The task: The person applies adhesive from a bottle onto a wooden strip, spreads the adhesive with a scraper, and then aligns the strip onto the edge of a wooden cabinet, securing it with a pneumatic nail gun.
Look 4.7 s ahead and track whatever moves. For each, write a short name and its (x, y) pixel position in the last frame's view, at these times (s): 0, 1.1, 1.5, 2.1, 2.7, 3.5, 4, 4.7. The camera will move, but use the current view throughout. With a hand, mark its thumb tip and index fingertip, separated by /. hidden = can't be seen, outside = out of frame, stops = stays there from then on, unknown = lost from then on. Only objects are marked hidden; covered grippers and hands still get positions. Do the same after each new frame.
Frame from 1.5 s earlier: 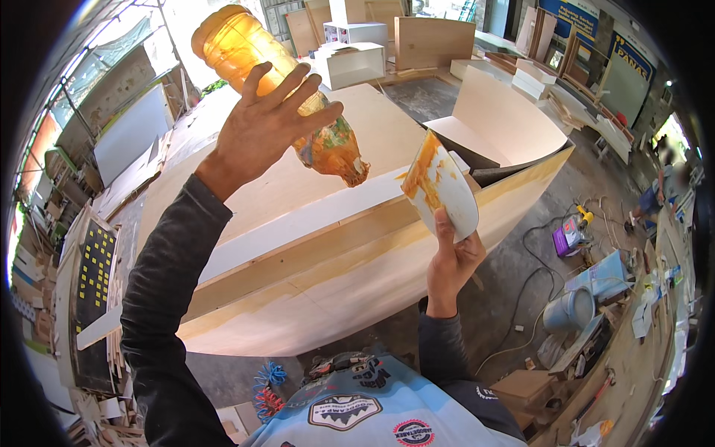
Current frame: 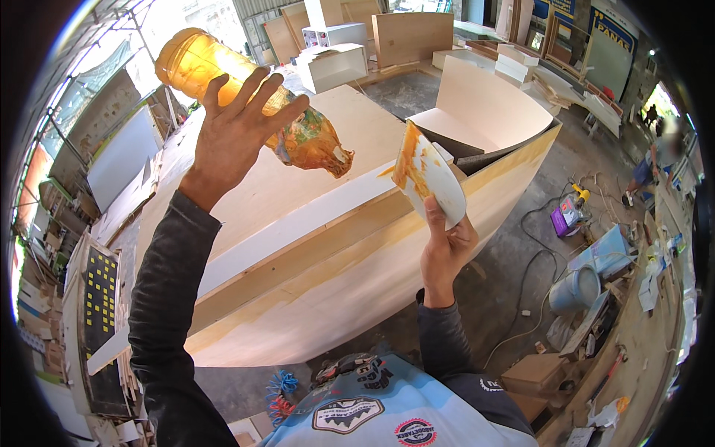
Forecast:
amber plastic adhesive bottle: (255, 103) (263, 99) (209, 170) (136, 246) (104, 217) (151, 173) (156, 173) (151, 179)
white plastic scraper: (429, 175) (430, 174) (411, 172) (234, 221) (265, 230) (370, 235) (388, 234) (429, 165)
long white wooden strip: (270, 240) (270, 240) (270, 240) (270, 240) (270, 240) (270, 240) (270, 240) (196, 255)
left hand: (244, 123)/(301, 100) (249, 119)/(310, 92) (195, 191)/(225, 145) (152, 259)/(132, 217) (132, 232)/(102, 204) (171, 169)/(147, 160) (176, 179)/(153, 169) (195, 322)/(183, 283)
right hand: (432, 201)/(432, 190) (433, 196)/(434, 186) (417, 198)/(418, 180) (280, 231)/(239, 210) (314, 237)/(269, 223) (397, 264)/(364, 238) (424, 260)/(389, 233) (455, 176)/(435, 160)

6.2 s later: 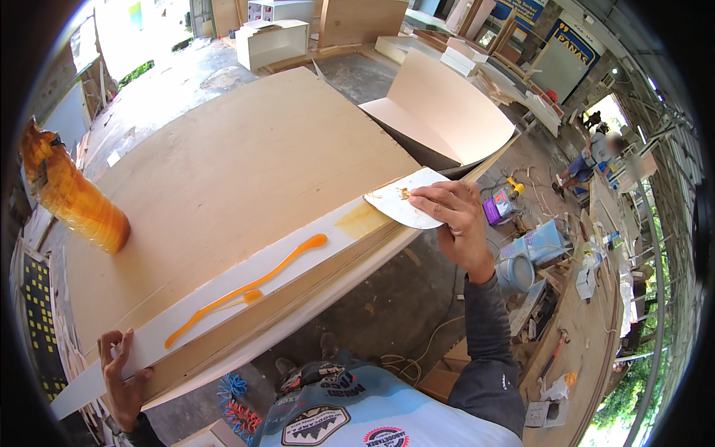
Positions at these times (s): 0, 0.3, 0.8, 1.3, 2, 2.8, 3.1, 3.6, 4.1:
white plastic scraper: (408, 198) (407, 198) (411, 195) (447, 223) (369, 220) (366, 228) (361, 222) (360, 235) (350, 254)
long white wooden strip: (207, 304) (209, 303) (210, 302) (207, 304) (194, 309) (189, 312) (188, 314) (189, 313) (178, 320)
right hand: (438, 216)/(413, 200) (438, 215)/(415, 201) (444, 206)/(418, 196) (485, 233)/(457, 219) (406, 243)/(372, 220) (406, 243)/(370, 226) (401, 239)/(367, 223) (405, 251)/(366, 235) (398, 275)/(360, 253)

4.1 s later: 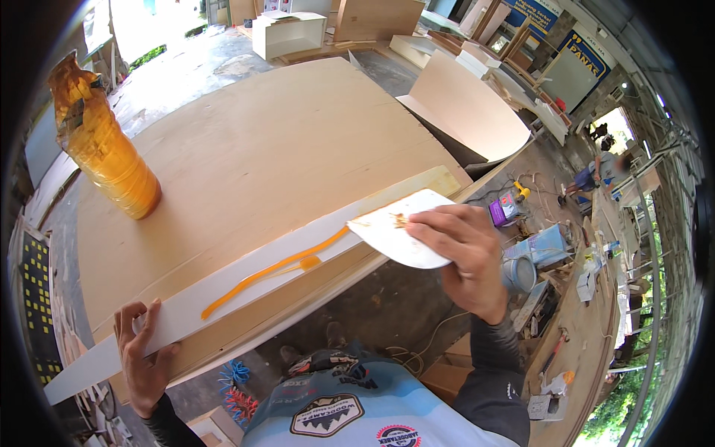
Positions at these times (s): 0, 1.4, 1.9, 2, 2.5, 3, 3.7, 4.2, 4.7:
white plastic scraper: (403, 227) (365, 227) (374, 242) (388, 252) (375, 234) (332, 230) (320, 219) stops
long white wooden strip: (223, 287) (217, 291) (218, 292) (217, 290) (231, 270) (224, 271) (231, 271) stops
left hand: (177, 353)/(154, 304) (184, 349)/(157, 303) (181, 349)/(158, 303) (180, 349)/(158, 303) (206, 322)/(182, 277) (172, 343)/(165, 285) (173, 350)/(163, 293) stops
right hand: (443, 249)/(416, 225) (402, 250)/(372, 228) (420, 255)/(382, 242) (431, 261)/(393, 249) (420, 255)/(386, 231) (377, 248)/(339, 227) (363, 238)/(322, 218) (368, 239)/(326, 217) (367, 238)/(330, 217)

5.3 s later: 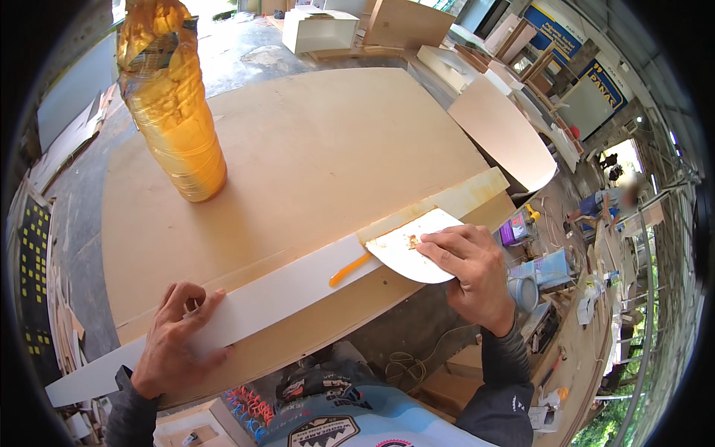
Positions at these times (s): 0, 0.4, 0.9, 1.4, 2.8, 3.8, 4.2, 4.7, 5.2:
white plastic scraper: (416, 245) (409, 231) (427, 252) (357, 281) (366, 264) (362, 276) (349, 266) stops
long white wooden strip: (304, 282) (303, 277) (304, 270) (271, 285) (273, 285) (291, 262) (260, 287) (258, 294) (253, 294)
left hand: (223, 354)/(221, 296) (219, 354)/(219, 296) (218, 352)/(216, 294) (206, 360)/(195, 295) (200, 358)/(192, 306) (249, 325)/(243, 268) (165, 366)/(144, 310) (142, 376)/(119, 331) (130, 375)/(101, 329)
right hand: (451, 268)/(424, 246) (442, 251)/(416, 229) (459, 268)/(438, 253) (408, 309)/(372, 284) (408, 281)/(374, 265) (409, 299)/(376, 276) (389, 284)/(355, 266) (389, 285)/(357, 264) (400, 284)/(364, 266)

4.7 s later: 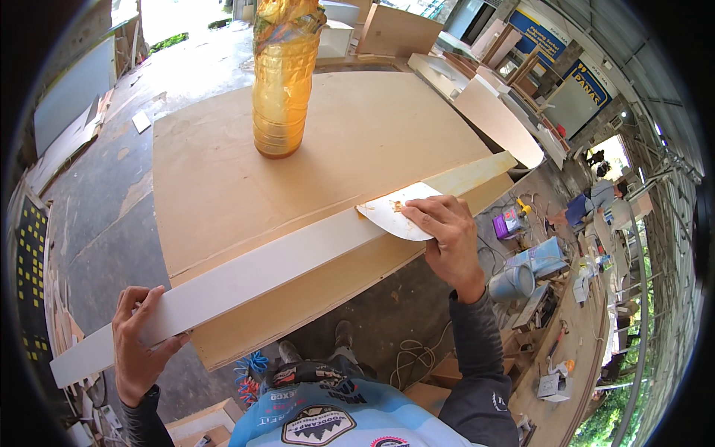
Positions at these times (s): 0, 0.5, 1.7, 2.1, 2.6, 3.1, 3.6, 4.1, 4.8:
white plastic scraper: (401, 210) (406, 210) (319, 267) (392, 225) (394, 236) (383, 216) (388, 225) (367, 229) (332, 241)
long white wooden strip: (318, 242) (316, 241) (294, 245) (294, 245) (282, 256) (282, 257) (282, 257) (281, 259) (274, 261)
left hand: (180, 343)/(160, 290) (163, 346)/(136, 292) (101, 391)/(101, 371) (81, 380)/(81, 352) (78, 377)/(72, 348) (79, 376)/(71, 347) stops
right hand: (430, 228)/(408, 208) (441, 222)/(416, 207) (334, 298)/(318, 274) (428, 243)/(400, 222) (433, 246)/(398, 228) (411, 238)/(380, 215) (414, 247)/(386, 223) (401, 247)/(369, 228) (374, 261)/(335, 239)

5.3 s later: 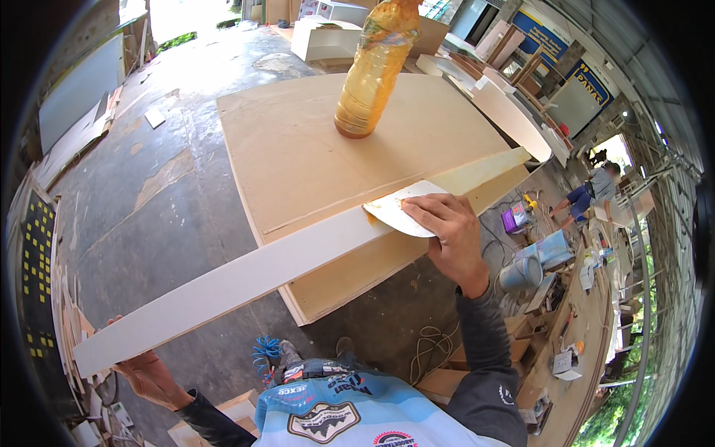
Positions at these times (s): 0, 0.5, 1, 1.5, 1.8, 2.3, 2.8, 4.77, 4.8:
white plastic scraper: (407, 208) (405, 210) (398, 208) (428, 239) (373, 233) (369, 227) (367, 226) (286, 250) (282, 250)
long white wooden strip: (344, 232) (344, 232) (343, 232) (343, 234) (340, 235) (337, 238) (337, 237) (315, 227) (314, 227)
left hand: (115, 364)/(103, 335) (116, 365)/(103, 334) (115, 364)/(104, 334) (117, 364)/(106, 332) (118, 363)/(106, 330) (121, 367)/(106, 331) (119, 366)/(105, 330) (114, 339)/(101, 307) (113, 339)/(101, 307)
right hand: (433, 225)/(407, 204) (431, 234)/(406, 211) (426, 224)/(403, 207) (465, 251)/(433, 234) (411, 254)/(378, 229) (402, 250)/(367, 224) (402, 252)/(368, 227) (324, 269)/(286, 248) (319, 270)/(282, 249)

